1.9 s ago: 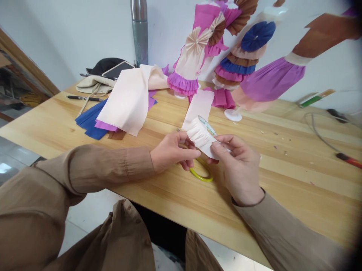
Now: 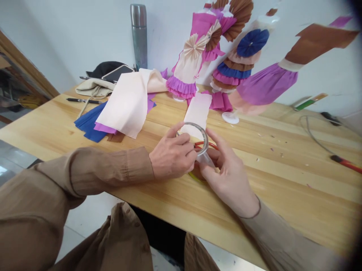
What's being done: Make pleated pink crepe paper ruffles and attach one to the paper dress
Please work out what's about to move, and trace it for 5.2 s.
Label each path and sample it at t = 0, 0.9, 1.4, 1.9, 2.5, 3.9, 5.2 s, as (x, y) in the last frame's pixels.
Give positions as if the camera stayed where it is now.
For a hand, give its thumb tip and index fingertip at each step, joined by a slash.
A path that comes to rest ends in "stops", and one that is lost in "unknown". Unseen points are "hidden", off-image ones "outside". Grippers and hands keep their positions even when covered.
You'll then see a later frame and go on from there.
pleated pale pink crepe paper strip: (204, 159) (203, 152) (203, 153) (199, 155) (199, 155) (198, 155) (203, 152)
right hand: (198, 163)/(202, 130) (207, 151)/(209, 153) (205, 152)/(207, 156) (204, 154)/(203, 160) (205, 155)/(203, 161) (204, 153)/(206, 158) (198, 158)/(205, 162)

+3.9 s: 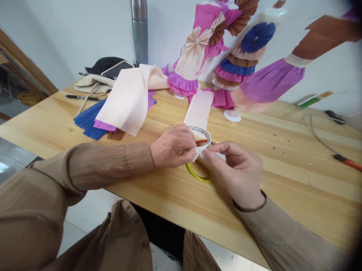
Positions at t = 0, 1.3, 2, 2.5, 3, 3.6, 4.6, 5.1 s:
right hand: (205, 151)/(207, 156) (199, 156)/(206, 160) (202, 153)/(206, 158) (204, 152)/(206, 157) (203, 153)/(208, 159) (207, 151)/(211, 155) (205, 151)/(212, 155) (203, 153)/(203, 145)

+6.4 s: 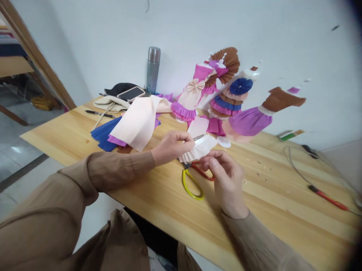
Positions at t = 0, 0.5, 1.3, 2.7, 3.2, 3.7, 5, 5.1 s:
pleated pale pink crepe paper strip: (197, 150) (200, 140) (208, 142) (212, 142) (211, 140) (208, 138) (208, 143) (208, 143)
thin white tape roll: (195, 140) (200, 130) (211, 128) (211, 129) (209, 128) (207, 126) (208, 129) (208, 129)
left hand: (193, 145)/(190, 150) (198, 136)/(193, 142) (205, 132)/(200, 139) (210, 135)/(203, 142) (205, 132)/(200, 140) (202, 130)/(198, 136) (203, 134)/(199, 140) (203, 134)/(199, 140)
right hand: (208, 157)/(206, 157) (209, 147)/(209, 154) (215, 140)/(215, 144) (214, 137)/(218, 143) (214, 136)/(216, 141) (209, 141)/(216, 149) (215, 139)/(217, 141) (215, 140)/(216, 143)

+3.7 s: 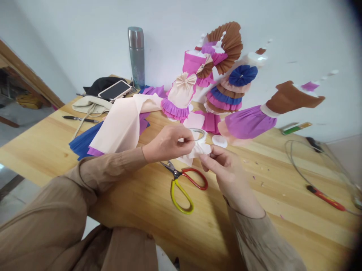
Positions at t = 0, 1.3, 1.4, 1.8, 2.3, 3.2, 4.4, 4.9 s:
pleated pale pink crepe paper strip: (196, 151) (196, 156) (196, 156) (196, 157) (196, 158) (195, 162) (196, 155) (193, 154)
thin white tape roll: (195, 136) (196, 139) (196, 139) (196, 140) (198, 139) (198, 147) (204, 142) (203, 141)
left hand: (189, 141)/(185, 148) (191, 146)/(186, 153) (191, 145)/(186, 152) (192, 147)/(186, 155) (193, 148)/(187, 156) (188, 152)/(185, 160) (188, 135)/(184, 143) (186, 135)/(184, 141)
right hand: (197, 156)/(205, 164) (204, 152)/(206, 155) (204, 152)/(205, 157) (204, 152)/(205, 159) (202, 152)/(206, 157) (209, 152)/(201, 150) (222, 153)/(212, 157) (217, 152)/(207, 156)

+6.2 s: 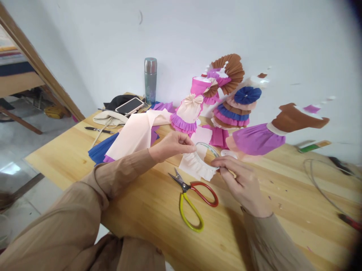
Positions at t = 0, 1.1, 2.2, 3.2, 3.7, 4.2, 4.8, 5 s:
pleated pale pink crepe paper strip: (199, 166) (200, 160) (201, 165) (201, 143) (200, 144) (197, 152) (197, 169) (196, 175)
thin white tape roll: (208, 155) (210, 155) (207, 158) (207, 135) (210, 134) (215, 140) (217, 162) (215, 165)
scissors with red and yellow handles: (192, 193) (192, 193) (192, 193) (191, 194) (195, 196) (266, 173) (248, 177) (246, 178)
left hand: (197, 149)/(193, 151) (188, 148)/(187, 147) unknown
right hand: (221, 167)/(212, 169) (227, 165)/(213, 163) (225, 165)/(216, 166) (200, 208)/(192, 185) (207, 207)/(189, 187) (240, 167)/(246, 168) (227, 173)/(224, 153) (226, 174)/(221, 156)

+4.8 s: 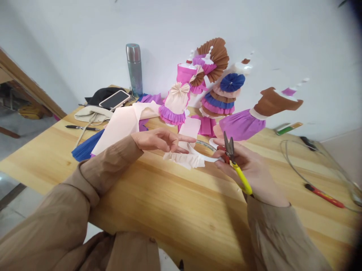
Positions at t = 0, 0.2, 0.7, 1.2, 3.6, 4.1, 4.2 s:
pleated pale pink crepe paper strip: (184, 160) (184, 166) (185, 153) (183, 151) (177, 151) (172, 153) (177, 164)
thin white tape roll: (204, 151) (202, 154) (204, 142) (202, 137) (190, 129) (187, 138) (190, 146)
scissors with red and yellow handles: (232, 163) (230, 164) (257, 146) (231, 168) (204, 172) (207, 187) (203, 190)
left hand: (174, 156)/(169, 154) (174, 167)/(168, 161) (169, 150)/(167, 151) (166, 146)/(166, 147) (170, 151)/(165, 149) (163, 159)/(161, 157) (164, 164)/(163, 164)
right hand: (214, 161)/(211, 142) (213, 162)/(208, 145) (240, 149)/(234, 135) (236, 170)/(204, 164) (200, 171)/(188, 173) (204, 193)/(198, 182) (206, 193)/(197, 184)

